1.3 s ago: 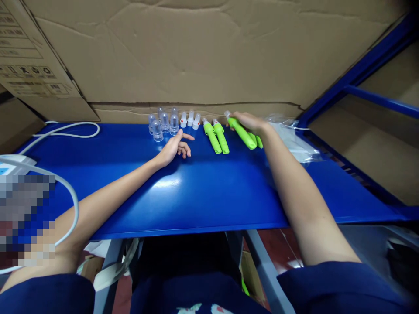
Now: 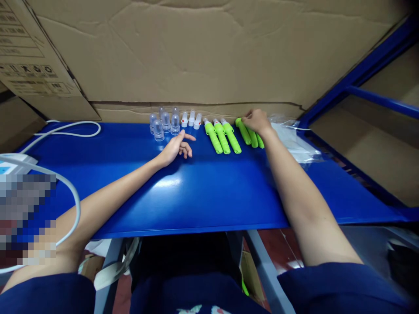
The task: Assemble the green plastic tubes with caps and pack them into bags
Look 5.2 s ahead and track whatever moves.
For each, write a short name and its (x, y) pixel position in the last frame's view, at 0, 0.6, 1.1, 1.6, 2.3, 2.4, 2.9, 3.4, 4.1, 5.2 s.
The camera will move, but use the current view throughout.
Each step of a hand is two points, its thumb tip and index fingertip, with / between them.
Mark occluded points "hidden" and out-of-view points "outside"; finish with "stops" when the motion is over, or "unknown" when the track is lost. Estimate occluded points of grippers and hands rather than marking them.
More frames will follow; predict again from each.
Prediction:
green plastic tube: (244, 133) (239, 131) (239, 122) (210, 129) (187, 143) stops
white insert with red dot: (197, 121) (197, 121) (197, 121) (197, 121) (197, 121) (197, 121) (197, 123) (199, 124) (206, 110) (204, 114)
left hand: (184, 125)/(196, 141) (185, 124)/(196, 142) (186, 124)/(196, 142) (186, 124)/(196, 142) (195, 137)/(193, 138) (194, 138)/(194, 137) (196, 137)/(194, 138) (197, 137)/(195, 138) (199, 142)/(196, 141) (197, 139)/(194, 142)
right hand: (242, 119)/(243, 118) (234, 126)/(238, 120) (234, 118)/(240, 110) (201, 124)/(204, 115) (202, 121)/(198, 115) (206, 121)/(202, 112) (202, 126)/(200, 114) (202, 124)/(201, 122) (208, 98)/(210, 100) (203, 102)/(205, 107)

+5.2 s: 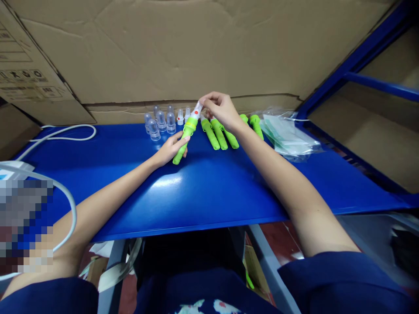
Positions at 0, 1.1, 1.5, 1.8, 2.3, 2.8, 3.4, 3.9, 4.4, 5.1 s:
green plastic tube: (185, 140) (183, 140) (181, 140) (183, 143) (182, 145) (183, 143) (243, 117) (244, 133) (241, 134) (234, 128)
white insert with red dot: (197, 111) (190, 109) (188, 110) (188, 113) (187, 114) (187, 113) (240, 83) (235, 112) (230, 117) (227, 116)
left hand: (193, 136)/(190, 140) (192, 134)/(189, 141) (191, 134)/(186, 128) (192, 139)/(185, 127) (192, 141)/(185, 130) (192, 139)/(185, 129) (189, 134)/(182, 124) (190, 133)/(185, 128) (190, 133)/(186, 131) (191, 133)/(188, 132)
right hand: (197, 98)/(199, 104) (184, 109)/(187, 105) (184, 111)/(187, 113) (183, 116)/(186, 118) (182, 119)/(186, 121) (180, 120)/(183, 114) (236, 92)/(235, 97) (231, 118)/(232, 119) (225, 121)/(230, 122) (240, 118)/(246, 114)

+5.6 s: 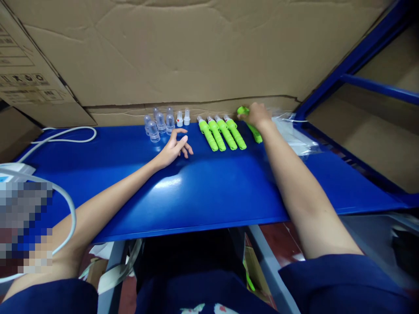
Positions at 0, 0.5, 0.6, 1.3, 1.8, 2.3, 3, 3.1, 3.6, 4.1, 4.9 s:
green plastic tube: (249, 122) (202, 133) (193, 137) (174, 143) (174, 142) (176, 144) (183, 139) stops
white insert with red dot: (187, 117) (187, 117) (187, 117) (187, 117) (185, 115) (189, 119) (197, 126) (201, 118) (205, 112) (205, 107) (197, 116)
left hand: (189, 135)/(187, 135) (189, 135)/(187, 135) (189, 135)/(187, 135) (187, 137)/(186, 137) (189, 135)/(187, 136) (189, 135)/(187, 136) (183, 127)/(189, 137) (186, 129)/(188, 137) (188, 131)/(185, 136) stops
right hand: (238, 118)/(243, 108) (191, 125)/(194, 116) (182, 127)/(187, 121) (190, 116)/(186, 109) (186, 117)/(186, 113) (191, 126)/(189, 126) (191, 126)/(192, 119) (192, 116)/(196, 111) (194, 105)/(199, 103) (197, 99)/(200, 94) (192, 102)/(190, 109)

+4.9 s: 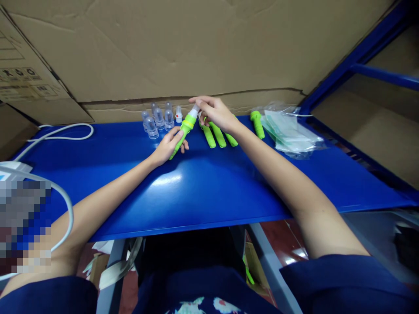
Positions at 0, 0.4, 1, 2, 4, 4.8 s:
green plastic tube: (182, 136) (181, 136) (188, 123) (250, 131) (242, 128) (242, 128)
green plastic tube: (258, 125) (258, 125) (258, 125) (258, 125) hidden (250, 123)
white insert with red dot: (195, 110) (191, 105) (202, 88) (238, 113) (235, 113) (235, 113)
left hand: (188, 130)/(186, 134) (185, 126)/(185, 133) (183, 124)/(187, 130) stops
right hand: (191, 97)/(189, 103) (184, 106)/(186, 113) (192, 91)/(199, 105) (236, 115)/(242, 120) unknown

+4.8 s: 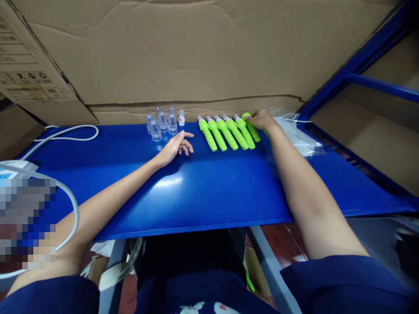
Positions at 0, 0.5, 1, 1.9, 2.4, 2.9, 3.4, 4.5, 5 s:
green plastic tube: (251, 127) (254, 126) (255, 110) (167, 144) (145, 149) (155, 149) (184, 147) stops
white insert with red dot: (181, 118) (181, 118) (181, 118) (181, 118) (183, 118) (193, 120) (196, 118) (191, 118) (189, 117)
right hand: (246, 118)/(249, 120) (249, 115)/(252, 119) (251, 101)/(256, 102) (186, 114)/(187, 119) (181, 117)/(179, 111) (189, 123)/(187, 122) (198, 106)/(198, 110) (186, 132)/(186, 119) (185, 132)/(182, 114)

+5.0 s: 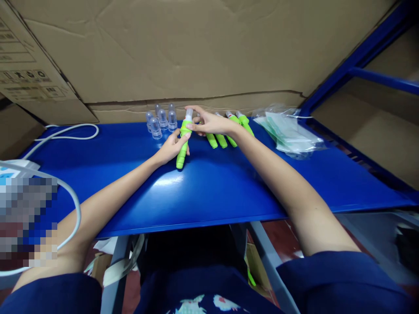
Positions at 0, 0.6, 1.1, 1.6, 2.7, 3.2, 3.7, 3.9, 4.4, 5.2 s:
green plastic tube: (183, 144) (185, 143) (186, 143) (188, 141) (190, 144) (190, 150) (187, 150) (184, 149) (179, 147) (183, 148)
white insert with red dot: (189, 114) (191, 114) (189, 115) (192, 113) (189, 114) (184, 121) (184, 120) (183, 119) (188, 119) (201, 129)
clear plastic dome cap: (172, 120) (172, 120) (172, 120) (172, 120) (172, 120) (172, 120) (172, 120) (172, 120) (197, 125) (204, 125)
left hand: (194, 131)/(190, 134) (191, 129)/(189, 138) (185, 125)/(188, 134) (179, 119)/(193, 130) (185, 126)/(187, 135) (189, 127)/(189, 135) (185, 128)/(185, 135) (185, 126)/(184, 134) (181, 122)/(184, 136) (195, 141)/(193, 133)
right hand: (184, 130)/(182, 111) (184, 114)/(189, 121) (179, 127)/(185, 111) (184, 132)/(181, 121) (185, 134)/(180, 106) (181, 125)/(178, 113) (175, 116)/(175, 112) (167, 122)/(170, 117) (194, 122)/(197, 119) (206, 116)/(206, 118)

